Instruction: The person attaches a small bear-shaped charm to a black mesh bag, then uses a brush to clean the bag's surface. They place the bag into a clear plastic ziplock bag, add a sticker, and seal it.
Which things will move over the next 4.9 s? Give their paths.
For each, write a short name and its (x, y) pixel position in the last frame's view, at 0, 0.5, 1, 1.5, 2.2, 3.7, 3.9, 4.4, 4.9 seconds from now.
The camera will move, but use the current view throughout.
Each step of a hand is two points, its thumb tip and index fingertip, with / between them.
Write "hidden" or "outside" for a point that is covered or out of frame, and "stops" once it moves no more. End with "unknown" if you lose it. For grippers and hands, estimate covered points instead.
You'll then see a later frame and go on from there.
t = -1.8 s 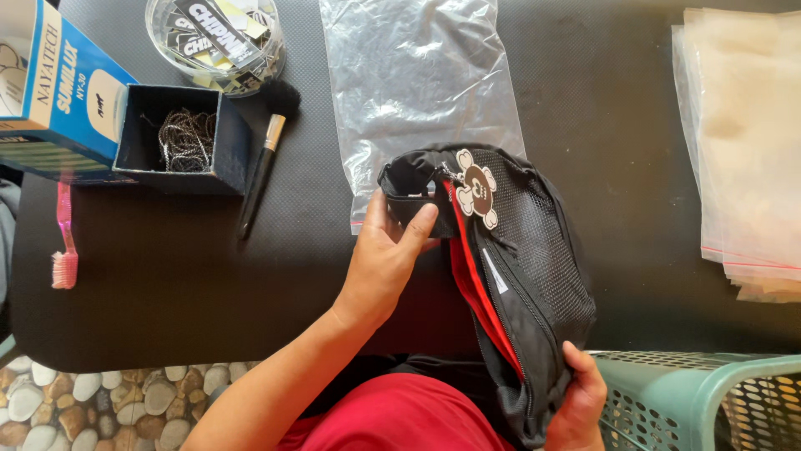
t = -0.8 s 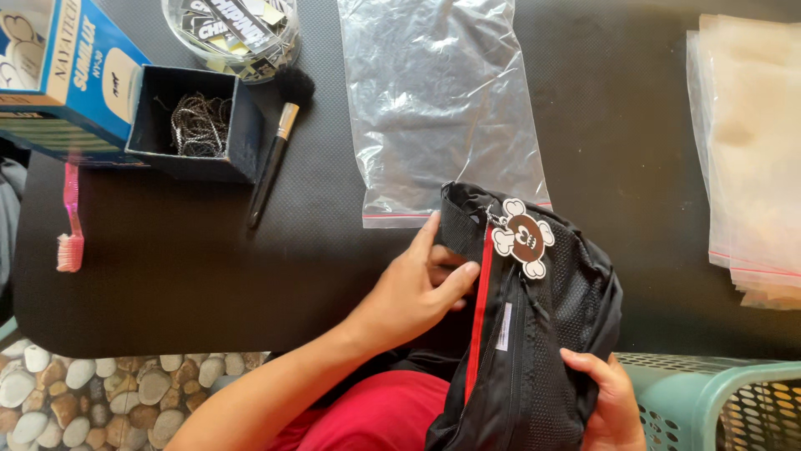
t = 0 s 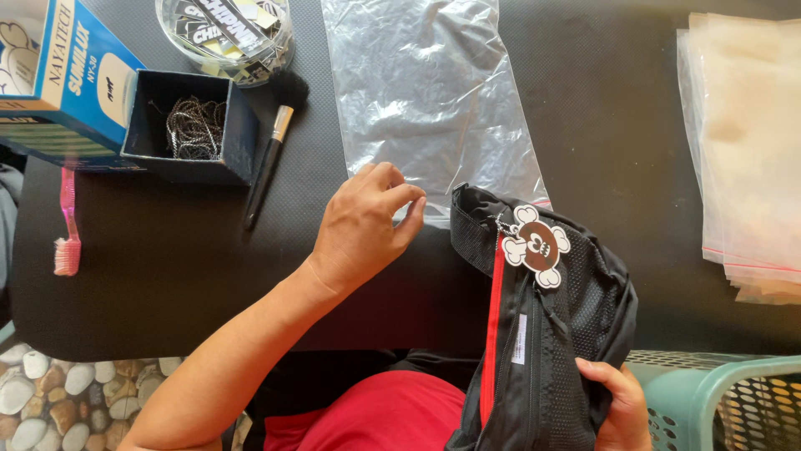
black mesh pouch with red stripe and charm: (547, 331) (551, 335) (532, 334) (530, 326) (475, 263) (450, 180) (443, 165) (430, 142) (443, 120)
clear ziplock bag: (428, 103) (428, 115) (419, 105) (434, 103) (441, 111) (417, 99) (421, 93) (418, 95) (445, 110)
left hand: (421, 197)/(416, 200) (421, 193)/(403, 210) (434, 181)/(410, 194) (454, 183)/(436, 199) (450, 202)/(436, 217) (481, 183)/(485, 189) (482, 187)/(484, 194) (510, 175)/(517, 175) (434, 212)/(433, 151)
right hand: (582, 362)/(568, 347) (584, 364)/(569, 345) (570, 365)/(557, 339) (565, 357)/(558, 342) (561, 277)/(530, 261) (525, 227)/(510, 206) (524, 211)/(505, 190) (509, 201)/(498, 184) (504, 176)/(493, 159)

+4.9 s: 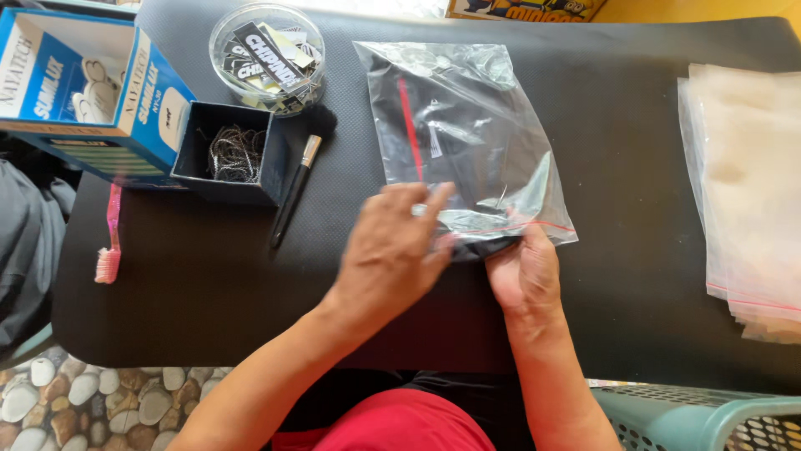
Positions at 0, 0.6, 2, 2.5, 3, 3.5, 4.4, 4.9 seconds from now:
black mesh pouch with red stripe and charm: (458, 153) (452, 139) (452, 160) (451, 161) (449, 157) (439, 146) stops
clear ziplock bag: (461, 144) (454, 142) (450, 161) (449, 164) (448, 161) (438, 149) stops
left hand: (449, 239)/(451, 184) (396, 248)/(410, 224) (397, 72)/(375, 59) (389, 55)/(376, 64) (400, 67)/(361, 48) (467, 194)/(443, 134) (429, 261)/(428, 261) (411, 260)/(412, 261)
right hand: (514, 207)/(504, 190) (491, 196)/(476, 182) (493, 123)/(526, 96) (504, 127)/(523, 96) (508, 121)/(520, 95) (476, 180)/(497, 131) (447, 246)/(453, 248) (456, 256)/(457, 251)

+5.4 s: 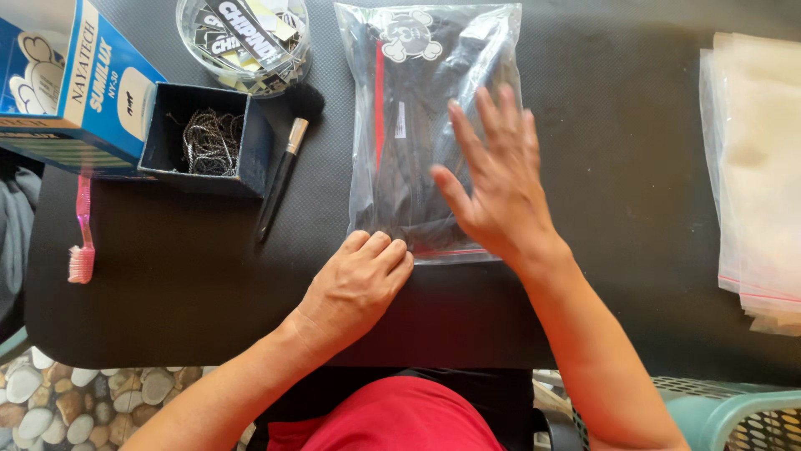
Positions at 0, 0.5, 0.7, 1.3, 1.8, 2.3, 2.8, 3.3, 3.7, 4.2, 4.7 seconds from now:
black sticker with white lettering: (249, 34) (249, 34) (249, 34) (249, 34) (249, 34) (249, 34) (249, 34) (249, 34) (249, 34) outside (536, 294)
left hand: (401, 263)/(404, 260) (397, 261)/(400, 264) (399, 268)/(404, 266) (399, 269)/(405, 269) (426, 290)/(413, 259) (431, 298)/(414, 254) (431, 298)/(413, 255) (432, 304)/(410, 255) (425, 305)/(406, 258) (404, 272)/(414, 250) (403, 238)/(402, 255)
right hand: (435, 173)/(451, 110) (381, 147)/(389, 92) (379, 140)/(389, 92) (351, 97)/(357, 44) (418, 66)/(446, 14) (448, 68)/(485, 18) (452, 171)/(476, 122) (457, 139)/(491, 94) (304, 95)/(276, 45) (301, 6)/outside (585, 326)/(589, 308)

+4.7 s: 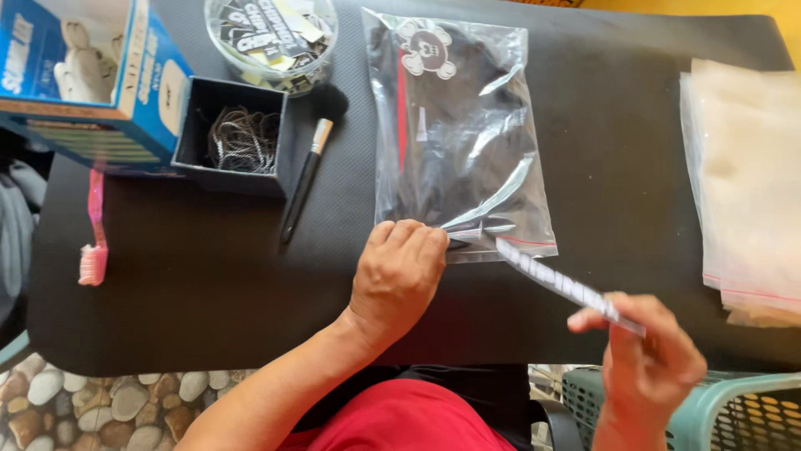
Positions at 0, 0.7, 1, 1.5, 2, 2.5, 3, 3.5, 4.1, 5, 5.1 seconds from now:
black sticker with white lettering: (566, 287) (509, 248) (499, 268) (507, 240) (504, 183) (505, 153) stops
left hand: (441, 235)/(438, 252) (455, 235)/(451, 234) (456, 236)/(456, 231) (461, 238)/(457, 235) (461, 244)/(460, 237) (454, 251)/(453, 248) (435, 263)/(438, 257) (408, 226)/(399, 206) (406, 233)/(423, 222) (460, 172)/(427, 112) (461, 174)/(427, 112)
right hand: (609, 316)/(612, 300) (519, 287)/(523, 272) (517, 307)/(519, 292) (512, 280)/(521, 263) (480, 222)/(485, 216) (492, 264)/(515, 247) (512, 255)/(503, 245) (515, 261)/(502, 247) (523, 231)/(519, 207) (452, 174)/(477, 126) (461, 167)/(483, 123)

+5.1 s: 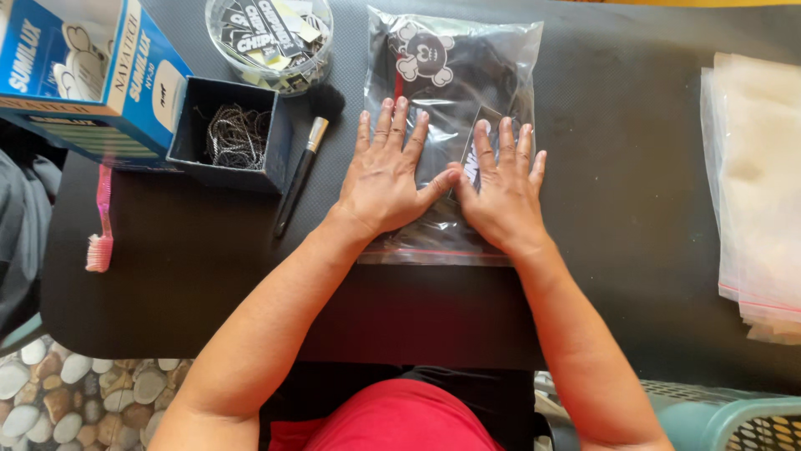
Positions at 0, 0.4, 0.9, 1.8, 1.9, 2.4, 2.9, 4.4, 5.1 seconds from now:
left hand: (455, 175)/(424, 113) (457, 178)/(425, 114) (457, 179)/(423, 113) (466, 241)/(444, 162) stops
right hand: (458, 168)/(483, 123) (452, 96)/(487, 38) (435, 104)/(465, 59) (448, 83)/(473, 56) (446, 68)/(477, 38) (380, 88)/(425, 31) (392, 66)/(432, 28) (484, 266)/(476, 252) (556, 249)/(564, 242)

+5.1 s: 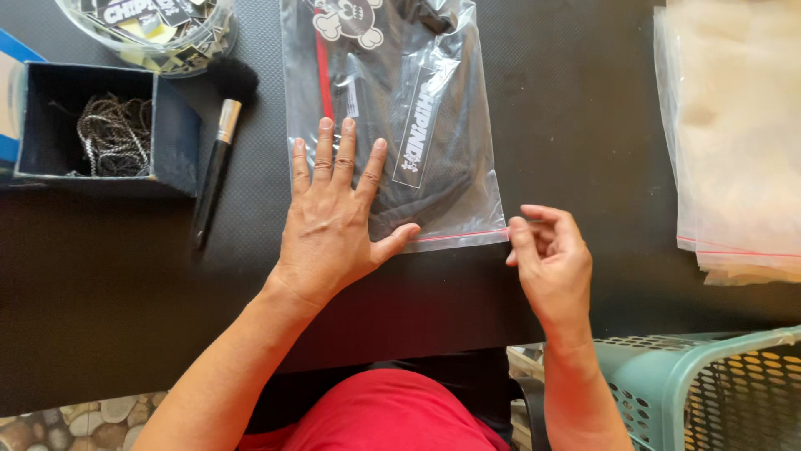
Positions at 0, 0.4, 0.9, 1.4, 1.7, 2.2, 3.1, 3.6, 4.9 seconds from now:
right hand: (514, 224)/(522, 214) (499, 232)/(506, 222) (497, 235)/(505, 231) (495, 235)/(512, 241) (497, 237)/(516, 245) (504, 236)/(511, 238) (506, 240)/(486, 236) (507, 248)/(482, 235) (489, 270)/(471, 235)

